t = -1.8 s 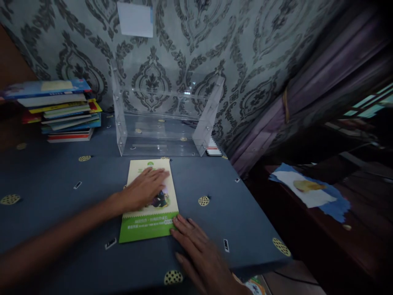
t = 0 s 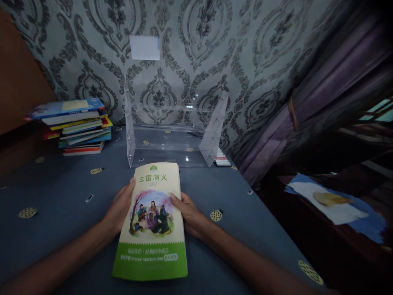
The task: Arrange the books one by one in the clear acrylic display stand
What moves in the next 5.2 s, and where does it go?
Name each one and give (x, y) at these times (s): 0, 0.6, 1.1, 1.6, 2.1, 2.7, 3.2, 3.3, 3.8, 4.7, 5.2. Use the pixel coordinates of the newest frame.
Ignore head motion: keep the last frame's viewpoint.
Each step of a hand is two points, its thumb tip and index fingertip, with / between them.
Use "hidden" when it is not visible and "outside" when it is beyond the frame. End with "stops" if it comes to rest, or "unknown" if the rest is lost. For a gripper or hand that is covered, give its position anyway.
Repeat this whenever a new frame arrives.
green and cream paperback book: (153, 216) (150, 219) (151, 216) (154, 215) (164, 216) (164, 219) (167, 216) (168, 217) (167, 216) (146, 219) (145, 218)
left hand: (140, 179)/(148, 181) (136, 176)/(144, 182) (134, 174)/(142, 181) (139, 175)/(137, 172) (154, 184)/(154, 172) (167, 200)/(161, 174) (168, 205)/(166, 177) (168, 205)/(166, 177) (170, 205)/(164, 175) (142, 186)/(144, 165) (130, 183)/(133, 172)
right hand: (168, 194)/(160, 195) (177, 211)/(158, 203) (175, 209)/(156, 203) (177, 207)/(159, 199) (179, 199)/(165, 195) (182, 198)/(163, 193) (182, 199)/(163, 192) (182, 199)/(163, 192) (181, 200)/(163, 193) (176, 205)/(165, 191) (176, 199)/(167, 193)

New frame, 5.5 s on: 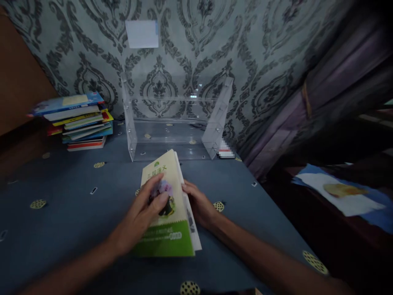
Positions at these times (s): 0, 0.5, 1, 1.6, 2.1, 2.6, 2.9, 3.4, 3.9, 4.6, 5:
green and cream paperback book: (166, 205) (160, 202) (156, 195) (154, 198) (153, 196) (154, 198) (154, 200) (156, 200) (157, 193) stops
left hand: (163, 191)/(164, 176) (149, 185)/(139, 167) (135, 175)/(141, 176) (129, 175)/(137, 180) (133, 177)/(135, 178) (135, 176)/(139, 179) (133, 175)/(142, 179) (135, 177)/(143, 178) (134, 178)/(132, 172) (142, 180)/(140, 170) (141, 183)/(143, 170)
right hand: (178, 184)/(166, 181) (174, 189)/(167, 177) (175, 185)/(167, 173) (173, 186)/(164, 176) (173, 186)/(164, 176) (173, 186)/(165, 178) (174, 185)/(165, 178) (174, 184)/(166, 179) (176, 182)/(168, 176) (179, 177)/(174, 168) (178, 178)/(174, 169)

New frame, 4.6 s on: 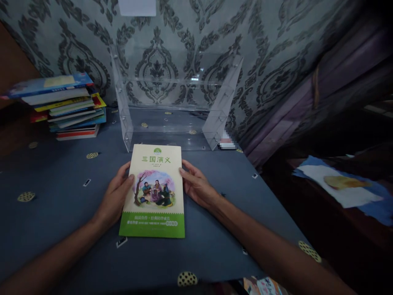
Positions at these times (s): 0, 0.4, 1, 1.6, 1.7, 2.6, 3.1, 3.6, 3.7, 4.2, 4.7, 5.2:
green and cream paperback book: (154, 188) (154, 189) (153, 189) (154, 190) (154, 191) (155, 190) (146, 199) (128, 201) (129, 202) (128, 206) (129, 202) (127, 200)
left hand: (138, 172)/(136, 161) (137, 175)/(139, 162) (136, 176)/(138, 161) (136, 176)/(137, 162) (136, 176)/(137, 162) (136, 173)/(135, 162) (133, 171)/(137, 161) (127, 166)/(135, 161) (130, 167)/(137, 162) (161, 182)/(169, 173) (161, 204)/(165, 184) (161, 202)/(164, 185)
right hand: (178, 169)/(173, 160) (177, 170)/(173, 160) (175, 173)/(173, 162) (175, 174)/(174, 163) (176, 174)/(174, 163) (176, 172)/(174, 161) (179, 169)/(175, 160) (167, 186)/(164, 174) (166, 187)/(163, 173) (172, 174)/(168, 167) (174, 173)/(169, 168) (177, 172)/(170, 169)

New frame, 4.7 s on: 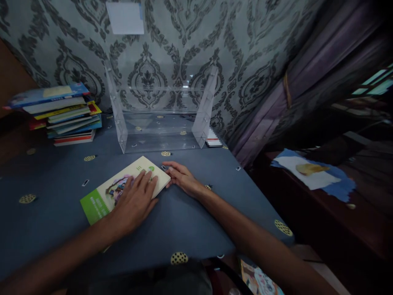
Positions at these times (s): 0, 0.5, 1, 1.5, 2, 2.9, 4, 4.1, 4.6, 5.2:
green and cream paperback book: (126, 196) (125, 194) (126, 195) (129, 197) (129, 197) (129, 198) (125, 200) (121, 203) (116, 203) (107, 196)
left hand: (156, 196)/(159, 179) (155, 194)/(158, 179) (156, 196)/(158, 183) (126, 174)/(134, 170) (122, 171)/(132, 170) (117, 171)/(120, 167) (118, 173)/(122, 172) (120, 173)/(126, 172) (147, 194)/(150, 178) (137, 189)/(144, 177)
right hand: (166, 168)/(161, 164) (168, 167)/(162, 165) (166, 171)/(161, 166) (162, 175)/(157, 167) (153, 174)/(143, 167) (152, 183)/(143, 174) (156, 169)/(152, 165) (160, 167)/(155, 163) (164, 164)/(159, 161) (159, 168)/(154, 165)

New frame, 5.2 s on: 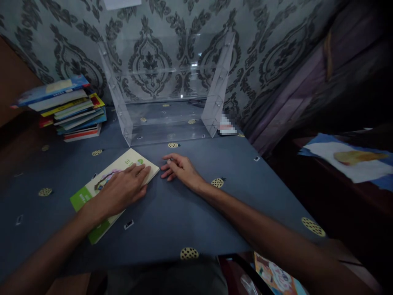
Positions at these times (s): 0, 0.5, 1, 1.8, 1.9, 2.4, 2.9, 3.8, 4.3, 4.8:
green and cream paperback book: (114, 192) (115, 191) (114, 192) (115, 191) (115, 191) (119, 191) (132, 186) (136, 178) stops
left hand: (144, 184)/(151, 171) (145, 180)/(155, 169) (140, 178)/(158, 173) (141, 171)/(157, 169) (146, 175)/(162, 174) (121, 171)/(125, 164) (124, 168)/(123, 163) (144, 161)/(157, 155) (140, 171)/(146, 163) (148, 174)/(144, 160)
right hand: (166, 162)/(161, 159) (162, 161)/(159, 159) (161, 163)/(159, 161) (160, 163)/(158, 161) (160, 163)/(158, 161) (159, 166)/(158, 162) (155, 151)/(155, 146) (163, 162)/(163, 155) (161, 164)/(159, 159) (160, 168)/(158, 162)

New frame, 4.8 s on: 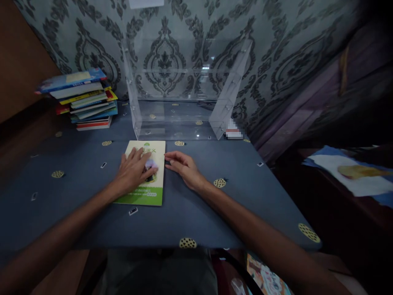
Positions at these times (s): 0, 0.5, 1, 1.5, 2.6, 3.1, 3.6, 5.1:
green and cream paperback book: (142, 171) (142, 171) (142, 171) (143, 173) (151, 180) (134, 179) (133, 176) (147, 165)
left hand: (154, 167)/(151, 154) (162, 178)/(159, 156) (155, 168)/(151, 154) (145, 155)/(139, 143) (146, 141)/(148, 142) (150, 150)/(153, 148) (169, 168)/(169, 162) (133, 140)/(131, 143)
right hand: (167, 162)/(165, 156) (170, 160)/(167, 155) (168, 161)/(166, 157) (157, 146)/(166, 142) (173, 144)/(171, 146) (166, 157)/(167, 161) (173, 145)/(170, 159) (160, 171)/(156, 168)

